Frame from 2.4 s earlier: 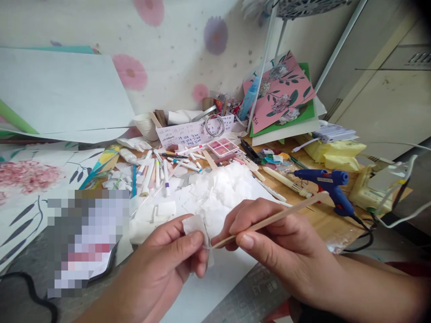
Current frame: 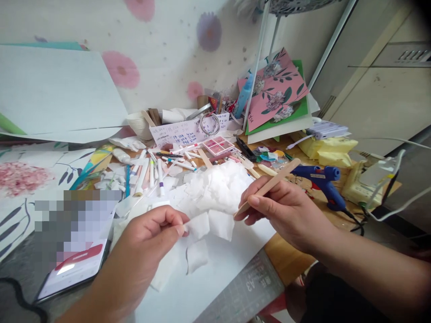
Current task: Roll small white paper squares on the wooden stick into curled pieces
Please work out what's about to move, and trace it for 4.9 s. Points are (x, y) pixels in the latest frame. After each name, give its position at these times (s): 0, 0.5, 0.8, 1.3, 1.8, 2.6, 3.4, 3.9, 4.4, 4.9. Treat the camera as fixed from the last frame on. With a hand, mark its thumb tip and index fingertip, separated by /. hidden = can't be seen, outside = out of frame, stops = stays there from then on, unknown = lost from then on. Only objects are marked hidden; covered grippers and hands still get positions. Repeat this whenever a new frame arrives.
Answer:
wooden craft stick: (268, 187) (264, 173) (258, 176) (225, 207) (234, 185) (236, 184) (234, 192) (261, 180) (268, 215) (265, 227)
thin white paper square: (221, 224) (230, 196) hidden hidden hidden hidden hidden hidden hidden hidden
small white paper square: (197, 228) (194, 207) (204, 206) hidden hidden (199, 214) (192, 208) (175, 221) (175, 226) (174, 230)
left hand: (182, 223)/(177, 236) (185, 210)/(183, 215) (186, 214)/(195, 206) (186, 224)/(201, 218) (184, 227)/(198, 215) (194, 217)/(194, 229) (185, 205)/(188, 212) (186, 220)/(175, 227) (190, 223)/(186, 238) (187, 225)/(187, 246)
right hand: (246, 195)/(250, 204) (241, 178)/(245, 184) (235, 184)/(235, 189) (210, 212)/(209, 220) (216, 196)/(214, 202) (213, 194)/(215, 199) (210, 203)/(210, 210) (231, 188)/(231, 194) (221, 232)/(214, 229) (217, 249)/(205, 248)

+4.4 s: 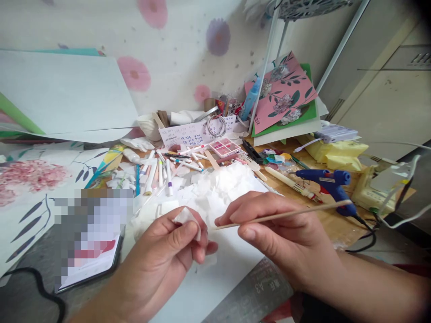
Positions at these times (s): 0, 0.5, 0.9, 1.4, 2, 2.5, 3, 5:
wooden craft stick: (283, 215) (281, 226) (279, 226) (280, 225) (284, 228) (287, 232) (289, 231) (270, 218)
small white paper square: (189, 223) (189, 227) (189, 228) (190, 228) (190, 229) (191, 230) (192, 230) (206, 223)
left hand: (203, 221)/(199, 236) (201, 223)/(201, 243) (201, 224)/(201, 244) (206, 231)/(205, 243) (207, 232)/(206, 243) (208, 233)/(206, 246) (209, 237)/(208, 248) unknown
right hand: (235, 231)/(230, 227) (232, 247)/(223, 244) (231, 246)/(221, 247) (234, 246)/(225, 248) (234, 248)/(225, 250) (234, 248)/(223, 249) (236, 247)/(227, 251) (228, 234)/(223, 240)

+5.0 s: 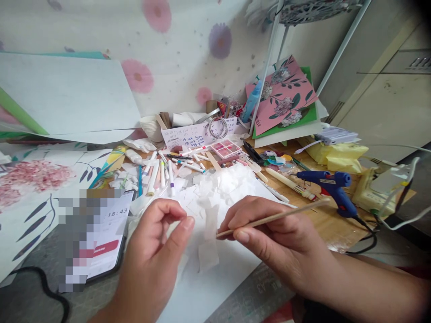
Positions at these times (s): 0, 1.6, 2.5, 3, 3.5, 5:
wooden craft stick: (273, 218) (265, 167) (287, 174) hidden hidden (285, 225)
small white paper square: (211, 223) (238, 189) hidden hidden hidden hidden
layered white paper square: (208, 256) (208, 256) (207, 252) (200, 239) (199, 231) (216, 260)
right hand: (232, 234)/(228, 239) (245, 175)/(244, 178) (261, 189)/(257, 193) unknown

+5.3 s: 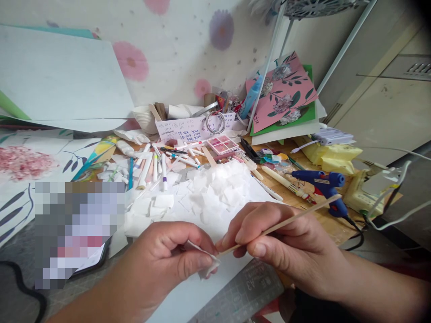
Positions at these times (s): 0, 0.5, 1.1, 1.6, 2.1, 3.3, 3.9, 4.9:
wooden craft stick: (280, 224) (284, 229) (277, 224) (265, 208) (256, 212) (274, 172) (267, 207) (283, 228)
layered white paper square: (205, 258) (204, 256) (203, 251) (204, 228) (204, 238) (197, 236) (200, 252) (195, 242)
left hand: (217, 257)/(211, 273) (218, 256)/(206, 258) (216, 252)/(207, 247) (195, 220)/(188, 238) (206, 242)/(195, 253) (198, 231)/(189, 245) (207, 255)/(195, 254) (204, 223)/(202, 237)
right hand: (248, 250)/(239, 257) (241, 254)/(237, 260) (240, 245)/(234, 256) (237, 225)/(232, 232) (227, 227)/(223, 236) (247, 180)/(245, 184) (246, 224)/(239, 225) (232, 248)/(224, 248)

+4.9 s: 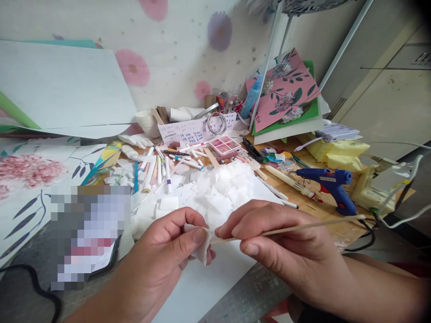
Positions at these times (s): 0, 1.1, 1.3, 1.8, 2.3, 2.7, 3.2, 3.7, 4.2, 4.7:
wooden craft stick: (290, 229) (281, 226) (282, 223) (283, 232) (283, 223) (306, 203) (313, 193) (278, 213) (283, 224) (287, 229)
layered white paper square: (201, 244) (201, 245) (203, 243) (209, 240) (209, 230) (227, 215) (243, 217) (197, 241) (199, 244) (198, 246)
thin white paper square: hidden hidden hidden hidden (206, 232) (202, 217) (214, 207) hidden hidden hidden
left hand: (209, 224)/(208, 238) (211, 223)/(209, 238) (199, 219)/(197, 222) (213, 243)/(208, 251) (205, 229)/(202, 245) (192, 215)/(191, 226) (207, 215)/(207, 194) (213, 238)/(209, 247) (209, 238)/(208, 253) (209, 242)/(205, 259)
right hand: (238, 249)/(230, 249) (234, 244)/(230, 252) (237, 237)/(231, 243) (236, 245)/(227, 252) (238, 235)/(229, 238) (262, 211)/(255, 213) (277, 202)/(273, 201) (242, 234)/(237, 227) (238, 247)/(235, 247) (238, 253)/(235, 259)

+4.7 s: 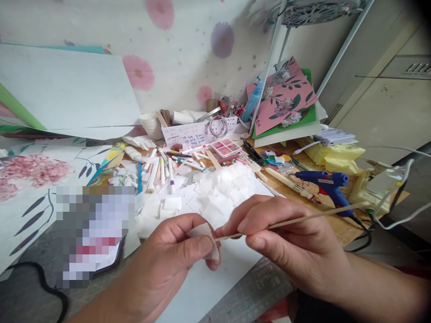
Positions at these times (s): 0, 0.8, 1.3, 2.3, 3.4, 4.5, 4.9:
wooden craft stick: (290, 223) (293, 224) (307, 235) (305, 239) (278, 216) (262, 215) (260, 217)
layered white paper square: (205, 241) (205, 242) (206, 244) (208, 243) (212, 233) (219, 234) (211, 233)
left hand: (216, 238)/(213, 254) (217, 237)/(210, 256) (220, 234)/(214, 253) (216, 234)/(217, 245) (215, 228)/(224, 247) (216, 229)/(227, 240) (210, 226)/(224, 227)
right hand: (245, 245)/(243, 249) (252, 246)/(245, 253) (253, 253)/(243, 265) (244, 255)/(240, 265) (234, 235)/(231, 238) (222, 233)/(229, 244) (224, 233)/(231, 243)

